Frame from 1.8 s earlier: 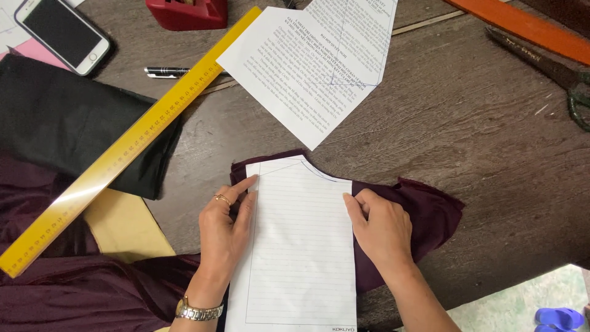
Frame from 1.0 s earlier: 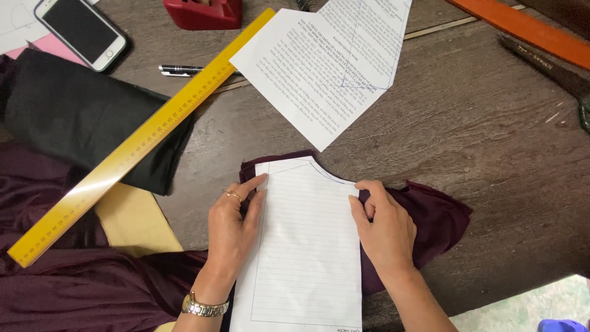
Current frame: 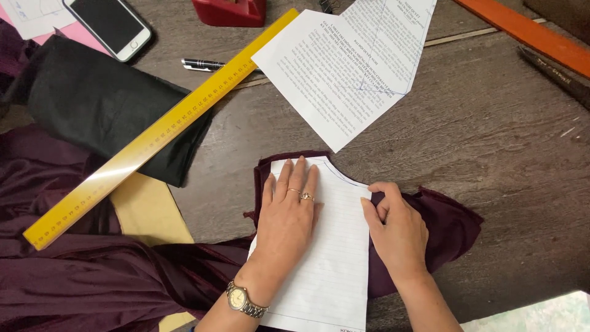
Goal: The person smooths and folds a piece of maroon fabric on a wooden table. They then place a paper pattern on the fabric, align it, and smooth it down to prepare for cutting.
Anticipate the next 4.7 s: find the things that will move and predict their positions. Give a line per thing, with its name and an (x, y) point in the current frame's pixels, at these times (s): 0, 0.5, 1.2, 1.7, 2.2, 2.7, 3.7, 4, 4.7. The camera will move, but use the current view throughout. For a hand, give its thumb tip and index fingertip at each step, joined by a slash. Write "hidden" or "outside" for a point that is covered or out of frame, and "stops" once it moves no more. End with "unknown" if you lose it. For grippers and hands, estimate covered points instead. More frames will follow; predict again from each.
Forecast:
left hand: (317, 201)/(313, 167) (321, 197)/(316, 166) (312, 162)/(313, 153) (319, 165)/(318, 156) (318, 164)/(315, 160) (316, 164)/(317, 162) (316, 162)/(318, 159) (316, 162)/(320, 159) (320, 158)/(314, 156)
right hand: (367, 203)/(371, 194) (367, 202)/(372, 194) (369, 201)/(374, 192) (370, 200)/(380, 189) (369, 201)/(386, 190) (378, 203)/(374, 194) (380, 202)/(374, 186) (377, 201)/(371, 186) (373, 199)/(368, 186)

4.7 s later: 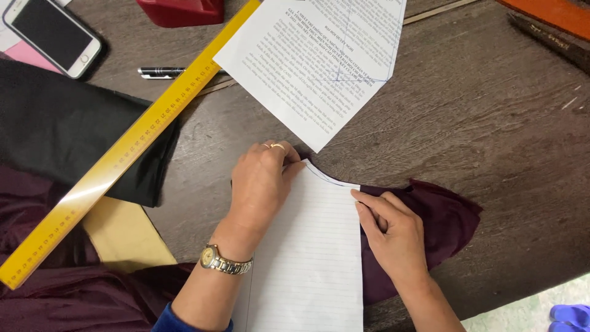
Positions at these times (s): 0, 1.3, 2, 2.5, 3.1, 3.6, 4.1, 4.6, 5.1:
white lined paper pattern: (301, 255) (293, 267) (294, 268) (294, 266) (294, 266) (292, 267) (286, 266) (285, 265) (293, 257)
left hand: (300, 165)/(293, 164) (313, 209)/(302, 175) (313, 208)/(303, 175) (313, 209)/(303, 174) (311, 207)/(301, 175) (253, 191)/(244, 172) (235, 182)/(223, 176) (234, 170)/(225, 170) (249, 185)/(252, 170)
right hand: (360, 206)/(353, 192) (358, 213)/(350, 200) (356, 214)/(350, 201) (357, 213)/(350, 200) (357, 213)/(351, 200) (357, 214)/(351, 201) (303, 214)/(298, 197) (281, 244)/(276, 227) (371, 221)/(373, 218)

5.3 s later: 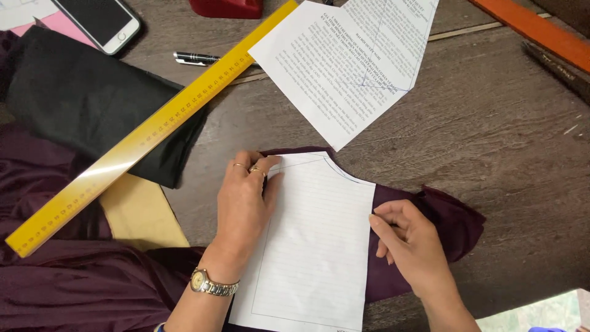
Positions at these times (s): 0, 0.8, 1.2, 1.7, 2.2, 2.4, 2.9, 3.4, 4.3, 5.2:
left hand: (277, 175)/(277, 160) (326, 209)/(315, 173) (330, 213)/(317, 176) (330, 211)/(315, 174) (331, 210)/(317, 173) (330, 210)/(317, 173) (330, 209)/(316, 171) (332, 209)/(318, 171) (330, 208)/(316, 172) (328, 199)/(320, 161)
right hand: (372, 220)/(376, 218) (364, 223)/(357, 215) stops

